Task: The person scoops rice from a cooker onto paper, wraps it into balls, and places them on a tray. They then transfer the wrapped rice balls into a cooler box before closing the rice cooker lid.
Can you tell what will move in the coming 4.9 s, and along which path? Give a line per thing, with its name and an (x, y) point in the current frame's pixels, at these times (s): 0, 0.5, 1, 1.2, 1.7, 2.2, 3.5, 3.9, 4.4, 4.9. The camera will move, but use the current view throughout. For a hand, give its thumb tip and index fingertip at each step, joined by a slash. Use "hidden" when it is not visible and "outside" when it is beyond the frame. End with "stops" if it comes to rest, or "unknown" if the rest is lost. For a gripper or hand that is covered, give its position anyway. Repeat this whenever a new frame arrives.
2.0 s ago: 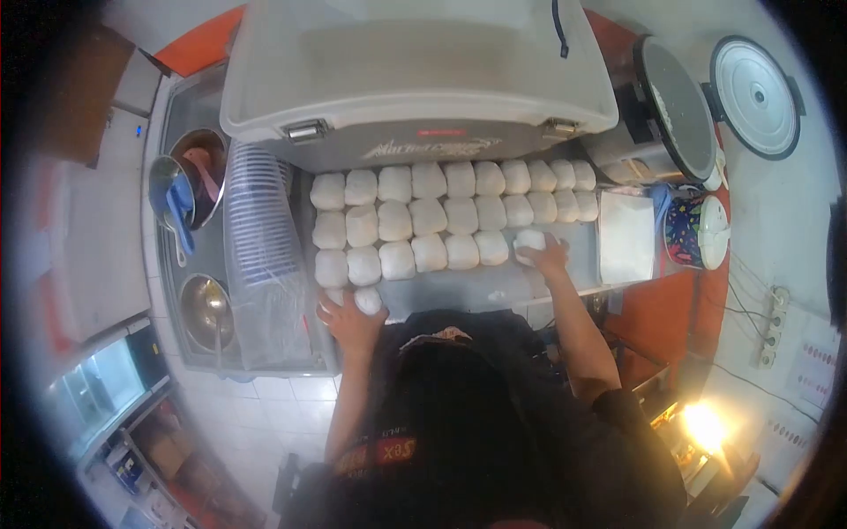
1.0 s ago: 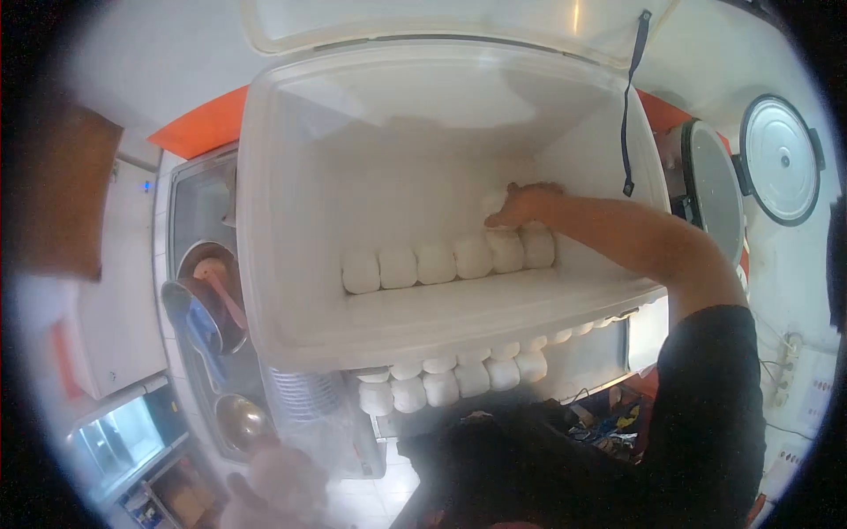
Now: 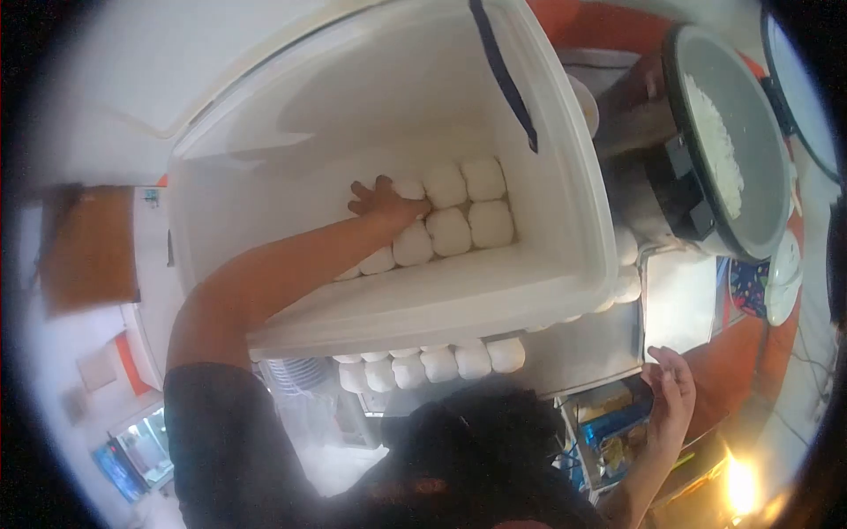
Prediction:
pair of wrapped rice balls: (490, 357) (484, 356) (502, 355) (519, 356) (558, 443) (288, 201) (323, 227) stops
pair of wrapped rice balls: (423, 368) (423, 368) (424, 367) (430, 361) (437, 363) (427, 379) (246, 445) (245, 217) (453, 129) (451, 141)
left hand: (424, 204)/(378, 182) (342, 188)/(339, 149) (433, 391)/(404, 372) (461, 376)/(419, 359) (465, 378)/(429, 360) (435, 389)/(413, 366) (255, 420)/(237, 402) (212, 215)/(254, 181) (489, 130)/(433, 117) (448, 128)/(428, 119)
right hand: (668, 374)/(665, 350) (461, 385)/(478, 349) (472, 381)/(496, 348) (492, 377)/(522, 350) (559, 483)/(554, 401) (271, 235)/(296, 185) (375, 200)/(384, 186) (365, 82)/(368, 41) (683, 348)/(673, 321) (591, 302)/(612, 273)

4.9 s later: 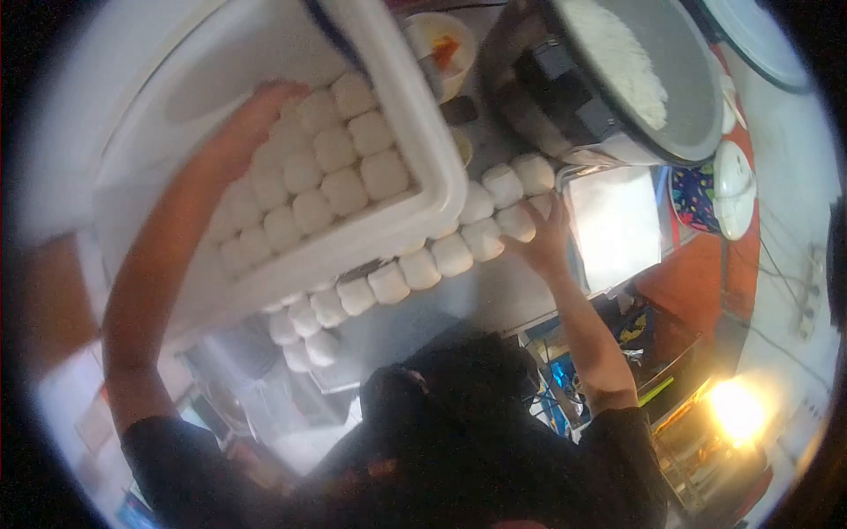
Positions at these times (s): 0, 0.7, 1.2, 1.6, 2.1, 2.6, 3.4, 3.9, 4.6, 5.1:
pair of wrapped rice balls: (529, 216) (542, 227) (171, 316) (238, 154) (270, 141) stops
pair of wrapped rice balls: (311, 352) (309, 346) (315, 349) (310, 362) (126, 430) (213, 175) (221, 182) stops
pair of wrapped rice balls: (467, 247) (467, 247) (467, 247) (467, 247) (467, 247) (467, 247) (467, 247) (549, 243) (337, 184) (361, 184)
pair of wrapped rice balls: (404, 276) (404, 276) (404, 276) (404, 276) (404, 276) (404, 276) (404, 276) (403, 267) (425, 295) (213, 437)
left hand: (297, 91)/(292, 89) (335, 349)/(295, 339) (337, 351)/(301, 342) (323, 367)/(296, 356) (147, 451)/(120, 390) (240, 182)/(206, 163) (381, 312)/(348, 302) (441, 261)/(388, 255) (441, 311)/(420, 287) (210, 413)/(216, 372)
right hand: (509, 235)/(527, 202) (530, 240)/(554, 215) (174, 392)/(149, 253) (216, 175)/(247, 139) (190, 179)/(218, 137) (645, 286)/(630, 252) (442, 277)/(464, 236) (527, 274)/(555, 231) (311, 220)/(347, 163) (268, 216)/(292, 154)

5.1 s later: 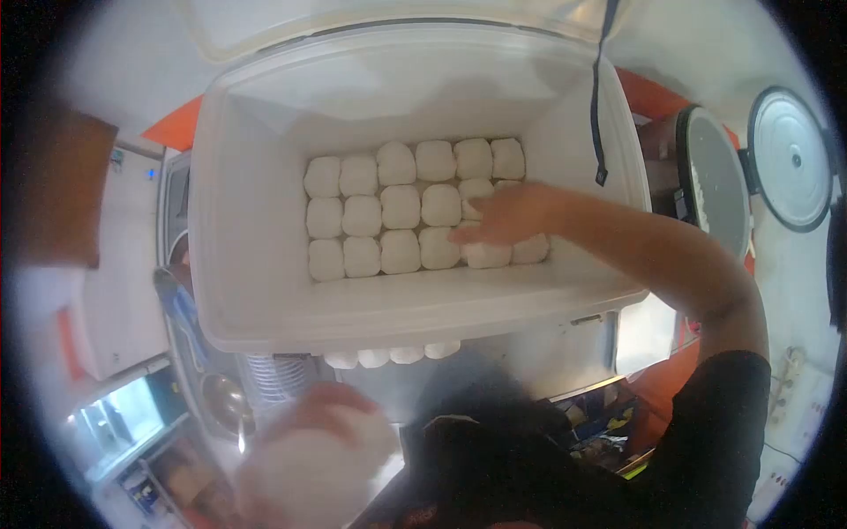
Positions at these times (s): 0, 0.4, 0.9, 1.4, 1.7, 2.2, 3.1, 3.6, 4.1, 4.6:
pair of wrapped rice balls: (324, 469) (403, 216) (425, 248) stops
pair of wrapped rice balls: hidden hidden (596, 270) (635, 285) (671, 300) (324, 219) (339, 255) stops
pair of wrapped rice balls: (423, 352) (423, 352) (423, 352) (423, 352) (425, 338) (427, 341) (427, 380) (551, 169) (502, 194) (502, 199)
pair of wrapped rice balls: (545, 291) (545, 291) (545, 291) (545, 291) (545, 291) hidden hidden (545, 288) (550, 292) (600, 312)
left hand: (388, 442)/(387, 391) (449, 209)/(392, 200) (459, 250)/(419, 226) (411, 362)/(392, 352) (458, 346)/(420, 328) (462, 344)/(422, 323) (408, 386)/(422, 364) (581, 156)/(538, 153) (514, 187)/(478, 163) (493, 165)/(472, 135)
right hand: (458, 240)/(475, 191) (747, 301)/(739, 269) (583, 289)/(600, 264) (595, 283)/(608, 265) (664, 320)/(677, 276) (298, 240)/(335, 212) (731, 272)/(702, 218) (523, 305)/(542, 269) (517, 287)/(535, 268) (627, 320)/(604, 294)

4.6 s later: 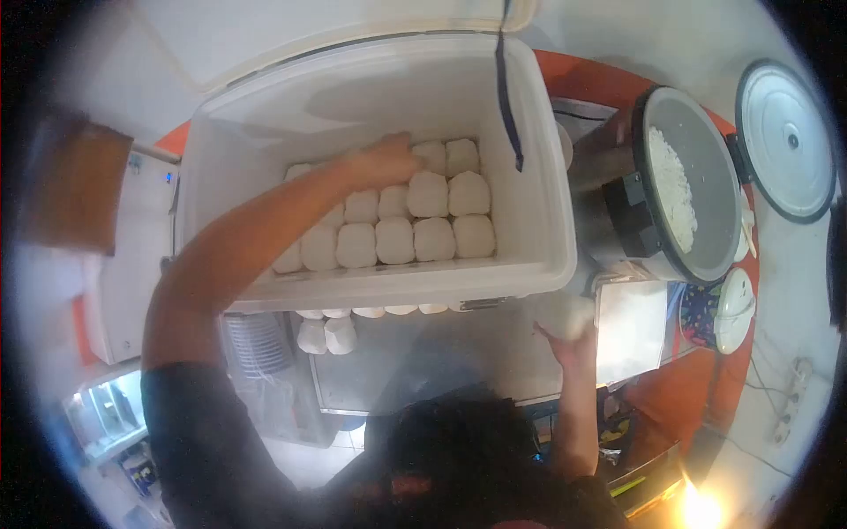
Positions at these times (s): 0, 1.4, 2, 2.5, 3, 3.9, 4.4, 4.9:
pair of wrapped rice balls: (565, 312) (371, 196) stops
pair of wrapped rice balls: (439, 302) (439, 302) (447, 287) (462, 301) (343, 225) (441, 151) stops
pair of wrapped rice balls: (326, 336) (326, 336) (325, 335) (333, 333) (332, 340) (277, 173) (306, 202) (299, 205)
left hand: (426, 162)/(414, 137) (359, 177)/(344, 180) (328, 341)/(308, 336) (357, 347)/(323, 324) (350, 354)/(324, 333) (299, 193)/(270, 156) (337, 214)/(309, 186) (246, 206)/(240, 200)
right hand: (584, 319)/(564, 292) (345, 191)/(357, 178) (415, 307)/(445, 273) (437, 316)/(468, 288) (285, 253)/(337, 172) (616, 369)/(570, 245) (518, 319)/(514, 311) (353, 311)/(386, 287)

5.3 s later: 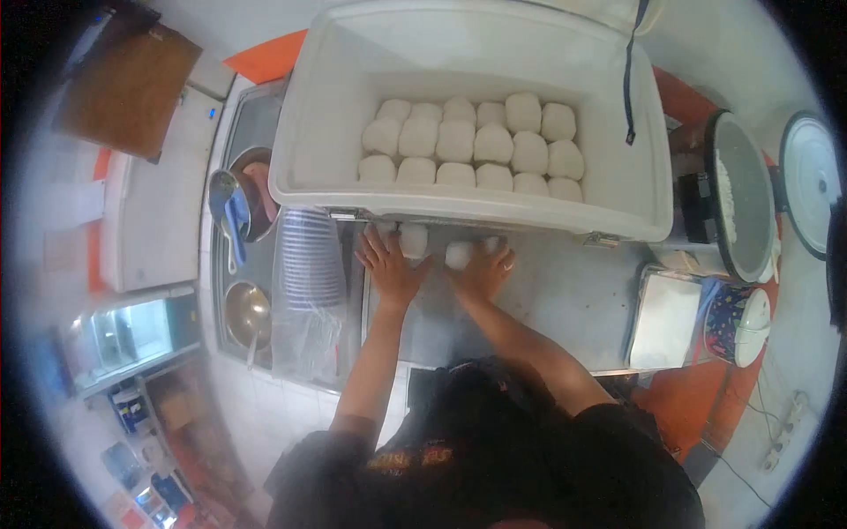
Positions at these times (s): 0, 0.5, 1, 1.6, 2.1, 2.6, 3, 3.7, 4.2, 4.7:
pair of wrapped rice balls: (474, 251) (545, 305) (471, 96) (490, 105) (490, 105) (490, 105) hidden hidden hidden hidden
pair of wrapped rice balls: (400, 237) (404, 234) (408, 251) (407, 102) (409, 97) (517, 97) hidden hidden hidden hidden
cooler box lid: outside outside outside outside outside outside outside outside (528, 93) (528, 93)
round rice cooker lid: (810, 185) (810, 185) (810, 185) (810, 185) (810, 185) (810, 185) (810, 185) (810, 185) hidden (815, 168)
left hand: (425, 255)/(396, 233) (433, 245)/(399, 222) (429, 269)/(405, 242) (434, 110)/(417, 76) (429, 112)/(403, 83) unknown
right hand: (451, 269)/(486, 242) (517, 402)/(496, 241) (437, 110)/(482, 87) (669, 97)/(629, 65) (723, 345)/(711, 320) (711, 301)/(703, 276) (699, 411)/(700, 396) (699, 439)/(702, 423) unknown

